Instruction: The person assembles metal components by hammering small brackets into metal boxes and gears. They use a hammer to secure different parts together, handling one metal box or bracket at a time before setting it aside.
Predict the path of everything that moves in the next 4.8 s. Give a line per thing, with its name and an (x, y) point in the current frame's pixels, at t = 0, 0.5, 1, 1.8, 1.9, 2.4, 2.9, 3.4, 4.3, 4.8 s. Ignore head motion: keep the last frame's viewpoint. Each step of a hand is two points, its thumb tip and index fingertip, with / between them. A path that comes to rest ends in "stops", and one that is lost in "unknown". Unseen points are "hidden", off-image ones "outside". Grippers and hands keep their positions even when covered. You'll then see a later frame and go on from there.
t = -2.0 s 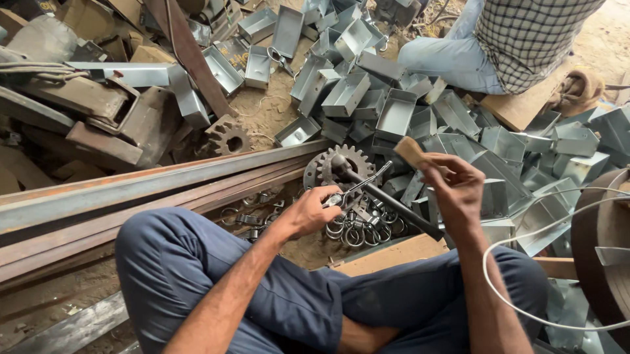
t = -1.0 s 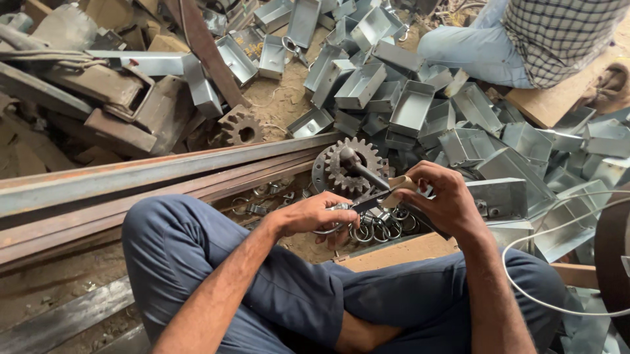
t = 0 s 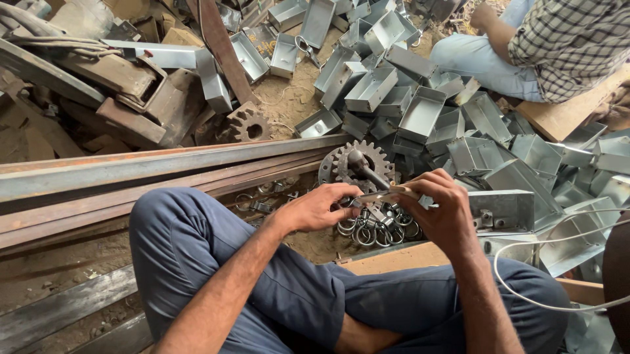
metal scissors: (362, 200) (357, 206) (363, 199) (345, 161) (340, 160) (288, 180) hidden hidden hidden hidden
tan strip of tape: (399, 191) (390, 195) (396, 185) (524, 192) (524, 189) (496, 178) (479, 166) (375, 190) (354, 157) (354, 157)
left hand: (364, 215)/(362, 205) (361, 219)/(355, 212) (366, 205)/(359, 211) (355, 168)/(341, 176) (354, 170)/(342, 171) (285, 197)/(276, 184) (333, 180)/(323, 181) (368, 199)/(373, 192) (346, 160)/(354, 153) (347, 160)/(353, 153)
right hand: (397, 199)/(400, 187) (396, 191)/(394, 200) (390, 187)/(399, 184) (533, 186)/(534, 199) (539, 182)/(545, 190) (509, 168)/(513, 172) (482, 164)/(493, 153) (376, 202)/(384, 176) outside outside

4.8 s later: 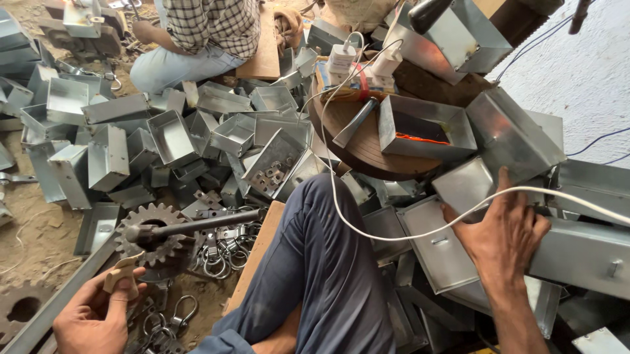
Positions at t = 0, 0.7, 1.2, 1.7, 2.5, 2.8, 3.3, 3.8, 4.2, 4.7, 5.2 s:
tan strip of tape: (124, 273) (147, 278) (176, 304) (177, 308) hidden hidden hidden (262, 271) (262, 271) (262, 271) hidden
black-handled hammer: (185, 227) (185, 227) (185, 227) (185, 227) (185, 227) (185, 227) (188, 236) (191, 244) (212, 204) (234, 196) (223, 206)
slotted metal box: (474, 200) hidden hidden hidden (309, 271) (291, 258) (202, 247) (133, 286) (160, 251) (167, 246) (167, 246)
left hand: (125, 279)/(127, 265) (143, 284)/(150, 277) (184, 298)/(180, 293) (188, 305)/(182, 299) (275, 242)/(269, 233) (273, 252)/(261, 236) (189, 280)/(185, 250) (124, 309)/(106, 310) (143, 263)/(138, 278) (183, 312)/(173, 318) (181, 307)/(173, 320)
right hand: (437, 211)/(506, 171) (452, 200)/(502, 184) (306, 266)/(304, 237) (280, 270)/(264, 272) (331, 230)/(312, 238) (310, 242)/(301, 234) (216, 191)/(197, 206) (203, 250)/(215, 241) (215, 216)/(217, 218) (237, 200)/(230, 210) (232, 216)/(225, 225)

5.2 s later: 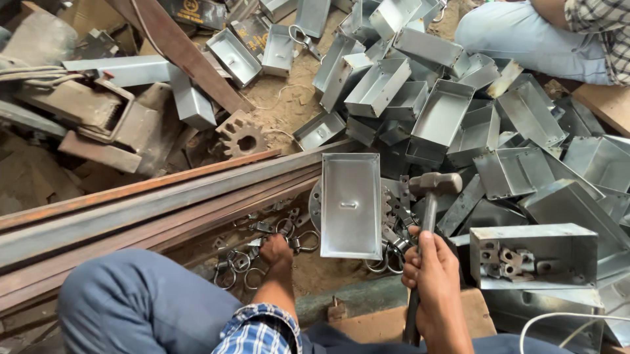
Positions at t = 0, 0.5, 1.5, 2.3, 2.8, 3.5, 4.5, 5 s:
black-handled hammer: (429, 216) (439, 211) (458, 228) (431, 217) (465, 234) (411, 266) (453, 268) (418, 259)
metal ring with bracket: hidden hidden hidden hidden hidden (363, 265) (397, 305) (383, 295)
left hand: (302, 216)/(290, 217) (289, 214)/(283, 222) (312, 226)/(310, 212) (323, 211)/(319, 200) (310, 214)/(309, 211) (363, 268)/(359, 248) outside/(399, 351) (375, 294)/(381, 251)
right hand: (425, 234)/(409, 231) (439, 221)/(421, 226) (444, 231)/(439, 245) (421, 229)/(421, 248) (447, 227)/(438, 241) (355, 289)/(387, 278) (397, 276)/(397, 266) (385, 277)/(387, 264)

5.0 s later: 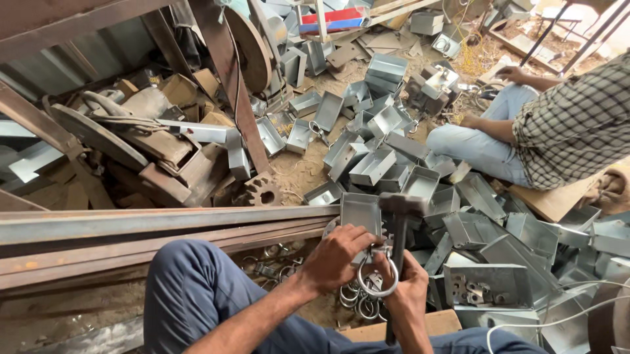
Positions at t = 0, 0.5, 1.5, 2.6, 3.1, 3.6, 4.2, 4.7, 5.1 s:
black-handled hammer: (399, 241) (396, 233) (375, 238) (367, 236) (398, 216) (376, 236) (416, 220) (432, 220) (451, 206)
metal ring with bracket: (377, 269) (349, 225) (357, 228) stops
left hand: (371, 269)/(377, 238) (354, 223)/(349, 205) (352, 221)/(353, 208) (360, 223)/(357, 211) (347, 216)/(353, 215) (351, 212)/(357, 215) (346, 222)/(360, 212) (352, 224)/(357, 218) (356, 223)/(354, 220)
right hand: (379, 255)/(379, 253) (384, 252)/(387, 239) (370, 254)/(378, 254) (369, 248)/(380, 254) (386, 231)/(392, 243) (370, 255)/(379, 262) (393, 239)/(400, 246) (408, 242)/(408, 255) (428, 232)/(434, 242)

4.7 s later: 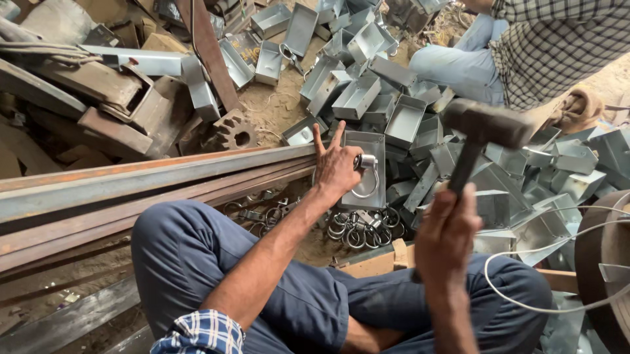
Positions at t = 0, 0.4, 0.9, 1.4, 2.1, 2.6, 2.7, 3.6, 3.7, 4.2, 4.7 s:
black-handled hammer: (465, 167) (497, 152) (504, 161) (478, 174) (427, 181) (395, 172) (380, 177) (396, 173) (389, 187) (392, 172) (427, 187)
left hand: (356, 171)/(361, 164) (360, 169)/(358, 166) (352, 170)/(360, 165) (353, 171)/(358, 168) (365, 177)/(346, 120) (368, 171)/(348, 121) (368, 171)/(348, 121) (369, 172)/(347, 118) (368, 171)/(346, 117) (365, 173)/(344, 118) (348, 176)/(339, 153)
right hand: (439, 192)/(433, 204) (471, 184)/(469, 191) (466, 188)/(461, 194) (450, 200)/(441, 207) (419, 201)/(415, 216) (388, 195)/(392, 206) (379, 191)/(386, 201) (387, 193)/(393, 205) (382, 202)/(389, 212) (385, 195)/(392, 204) (430, 203)/(417, 217)

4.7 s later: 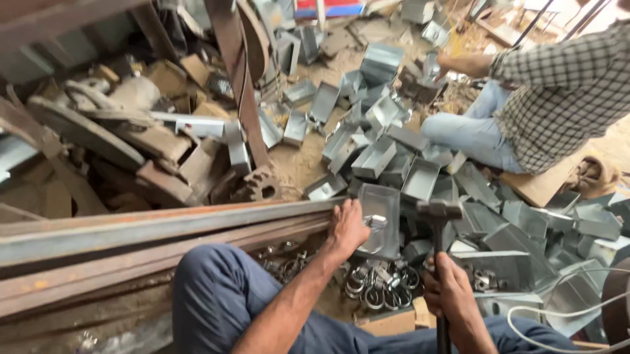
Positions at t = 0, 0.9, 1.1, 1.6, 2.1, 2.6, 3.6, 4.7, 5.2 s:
black-handled hammer: (438, 241) (446, 261) (444, 259) (433, 241) (417, 226) (419, 231) (426, 206) (402, 237) (401, 228)
slotted metal box: (377, 221) (352, 189) (371, 209) (380, 220) (379, 219) (382, 218) (389, 220) stops
metal ring with bracket: (372, 231) (362, 219) (359, 216) (369, 221) (370, 223) (371, 221) (373, 215) (375, 212) (370, 211)
left hand: (363, 228)/(355, 205) (342, 194)/(347, 185) (355, 212)/(355, 190) (372, 240)/(359, 202) (374, 251)/(357, 207) (371, 249)/(359, 201) (360, 236)/(370, 189) stops
right hand: (441, 257)/(430, 270) (445, 269)/(431, 274) (446, 265)/(429, 274) (427, 259)/(424, 269) (410, 239)/(413, 249) (416, 252)/(420, 256) (434, 223)/(448, 234) (402, 248)/(413, 253) (401, 242)/(407, 252)

